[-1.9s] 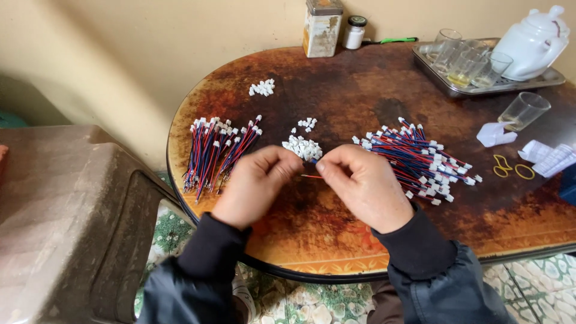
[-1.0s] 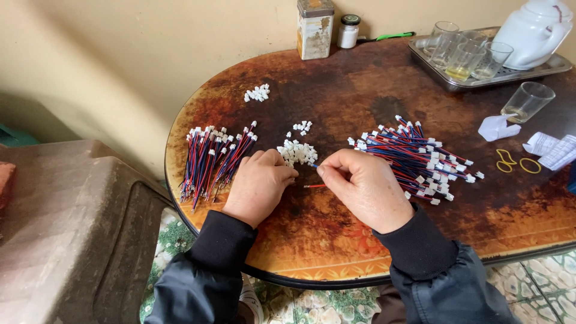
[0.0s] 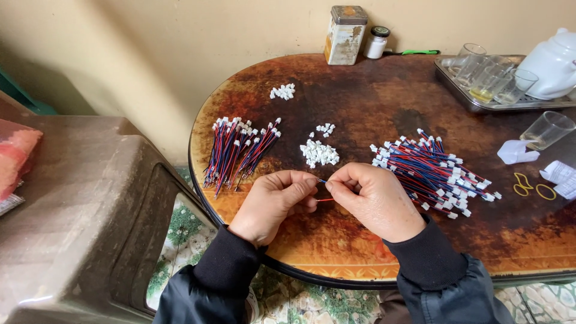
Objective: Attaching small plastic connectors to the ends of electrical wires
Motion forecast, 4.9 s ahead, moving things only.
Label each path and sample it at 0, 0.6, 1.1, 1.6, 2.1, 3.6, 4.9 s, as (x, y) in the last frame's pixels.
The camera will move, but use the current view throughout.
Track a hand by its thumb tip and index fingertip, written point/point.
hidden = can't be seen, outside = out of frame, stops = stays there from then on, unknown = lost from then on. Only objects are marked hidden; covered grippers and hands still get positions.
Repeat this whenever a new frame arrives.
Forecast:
left hand: (317, 182)/(318, 184) (317, 180)/(317, 186) (307, 171)/(316, 176) (310, 177)/(316, 177) (316, 181)/(319, 184) (308, 179)/(314, 177) (311, 181)/(317, 180)

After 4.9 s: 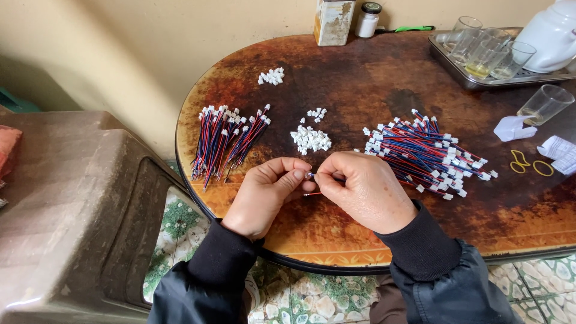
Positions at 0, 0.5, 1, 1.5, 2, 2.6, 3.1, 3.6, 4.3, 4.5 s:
red and blue wire pair: (316, 184) (313, 187) (305, 171) (312, 168) (311, 167) (309, 168) (369, 135) hidden hidden hidden
small white plastic connector: (308, 175) (310, 176) (296, 164) (300, 167) (301, 166) (305, 167) (358, 132) hidden hidden hidden
left hand: (302, 169)/(309, 168) (306, 171)/(312, 169) (292, 161)/(298, 158) (296, 163)/(303, 161) (296, 163)/(304, 161) (301, 165)/(307, 163) (255, 129)/(255, 124) (258, 122)/(252, 128) (293, 161)/(292, 154) (299, 160)/(302, 160)
right hand: (322, 172)/(323, 182) (318, 170)/(318, 180) (309, 174)/(308, 178) (317, 167)/(322, 173) (316, 165)/(321, 176) (312, 165)/(316, 176) (372, 139)/(372, 138) (350, 145)/(351, 138) (303, 149)/(298, 145) (306, 154)/(300, 147)

